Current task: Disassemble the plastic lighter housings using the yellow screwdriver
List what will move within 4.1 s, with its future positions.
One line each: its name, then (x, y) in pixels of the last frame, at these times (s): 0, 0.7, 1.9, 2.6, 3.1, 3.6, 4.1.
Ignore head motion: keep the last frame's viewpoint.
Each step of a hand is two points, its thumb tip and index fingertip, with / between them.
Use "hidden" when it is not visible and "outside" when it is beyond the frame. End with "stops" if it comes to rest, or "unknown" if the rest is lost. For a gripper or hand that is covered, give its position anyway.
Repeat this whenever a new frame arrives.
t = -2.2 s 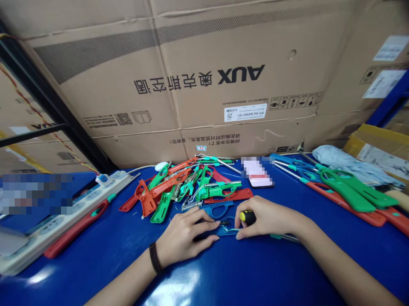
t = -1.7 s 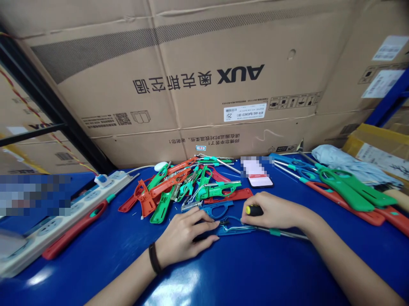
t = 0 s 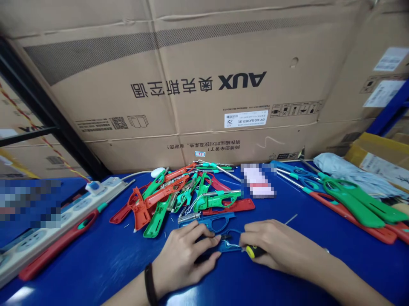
yellow and black screwdriver: (256, 251) (255, 254) (255, 254) (257, 255) (259, 261) (258, 254) (260, 252)
left hand: (217, 254)/(224, 242) (230, 258)/(231, 252) (231, 262)/(227, 260) (233, 263)/(226, 261) (232, 262)/(228, 261) (226, 261)/(230, 258) (227, 261)/(235, 257)
right hand: (255, 253)/(250, 258) (253, 258)/(244, 262) (249, 260)/(236, 260) (253, 257)/(245, 259) (255, 260)/(249, 263) (247, 257)/(238, 257) (247, 253)/(241, 258)

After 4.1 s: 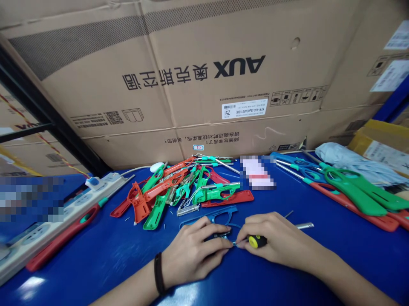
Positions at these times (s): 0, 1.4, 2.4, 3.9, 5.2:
yellow and black screwdriver: (258, 241) (258, 235) (256, 233) stops
clear lighter fuel tank: (187, 210) (186, 212) (216, 233) stops
left hand: (224, 250)/(233, 246) (193, 212)/(189, 208) (215, 237)/(224, 228) (218, 238)/(226, 230) (219, 237)/(226, 229)
right hand: (245, 243)/(239, 247) (240, 237)/(236, 239) (239, 232)/(236, 233) stops

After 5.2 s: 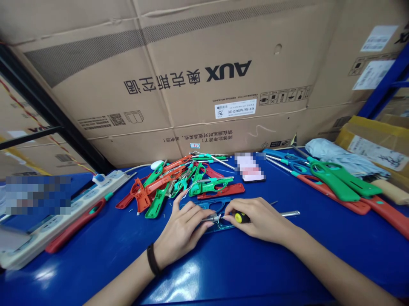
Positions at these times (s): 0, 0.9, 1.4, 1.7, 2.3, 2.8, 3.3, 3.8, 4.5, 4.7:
right hand: (229, 218)/(227, 218) (229, 218)/(227, 219) (228, 218)/(226, 219) (229, 220)/(227, 222) (229, 220)/(226, 222) (228, 219)/(225, 221) (228, 220)/(224, 222) (229, 221)/(227, 224) (227, 231)/(226, 216) (228, 226)/(231, 219)

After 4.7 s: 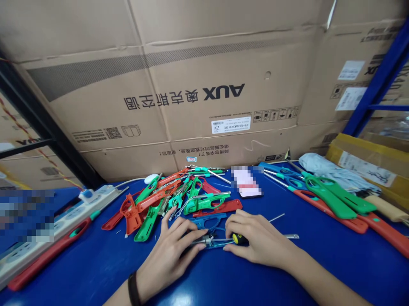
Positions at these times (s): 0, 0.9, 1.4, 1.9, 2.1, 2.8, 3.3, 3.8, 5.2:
yellow and black screwdriver: (240, 239) (246, 236) (263, 229) (263, 227) (261, 229) (262, 234) (264, 241) (270, 267) (267, 264)
left hand: (200, 244)/(209, 234) (201, 247)/(202, 241) (198, 247)/(200, 243) (198, 247)/(203, 242) (199, 249)/(205, 243) (202, 248)/(207, 243) (201, 247)/(207, 242) (203, 246)/(206, 241) (195, 242)/(204, 238)
right hand: (227, 250)/(229, 242) (235, 256)/(234, 239) (253, 244)/(253, 242) (254, 242)/(251, 240) (255, 241)/(249, 239) (249, 242)/(244, 242) (256, 241)/(246, 246) (273, 259)/(242, 242) (269, 257)/(243, 239)

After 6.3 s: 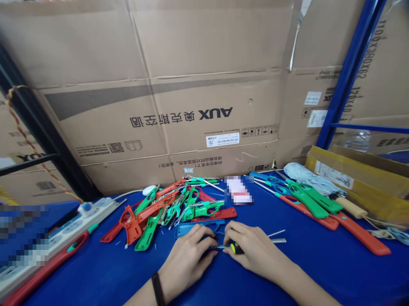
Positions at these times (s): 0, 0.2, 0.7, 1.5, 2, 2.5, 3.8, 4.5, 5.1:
yellow and black screwdriver: (237, 248) (237, 253) (235, 247) (231, 238) (230, 239) (235, 239) (230, 237) (229, 237) (232, 232)
right hand: (230, 248)/(227, 249) (231, 249)/(228, 254) (227, 253)/(226, 254) (227, 250)/(225, 249) (226, 250)/(225, 249) (229, 250)/(225, 250) (231, 249)/(224, 250) (230, 249)/(221, 249) (227, 240)/(222, 241)

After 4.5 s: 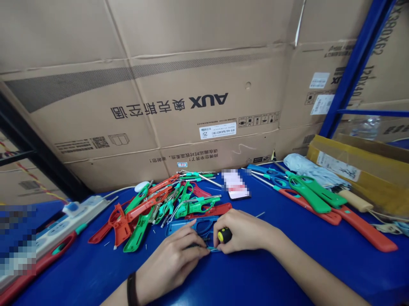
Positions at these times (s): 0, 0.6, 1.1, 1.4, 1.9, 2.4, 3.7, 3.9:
yellow and black screwdriver: (224, 235) (227, 230) (232, 217) (233, 214) (231, 218) (228, 220) (226, 229) (226, 231)
clear lighter fuel tank: hidden (200, 247) (184, 250) stops
small teal plastic lighter part: hidden hidden hidden hidden hidden (185, 210) (208, 230) (207, 231)
left hand: (203, 254)/(215, 255) (202, 253)/(210, 245) (157, 221)/(157, 223) (175, 232)/(178, 227) (179, 219)/(181, 210) (183, 212)/(185, 215) (200, 232)/(200, 232) (203, 234)/(205, 230)
right hand: (225, 248)/(216, 248) (221, 239)/(216, 240) (222, 217)/(216, 218) (225, 214)/(220, 216) (223, 219)/(219, 221) (215, 224)/(211, 219) (212, 233)/(203, 227) (213, 235)/(207, 232)

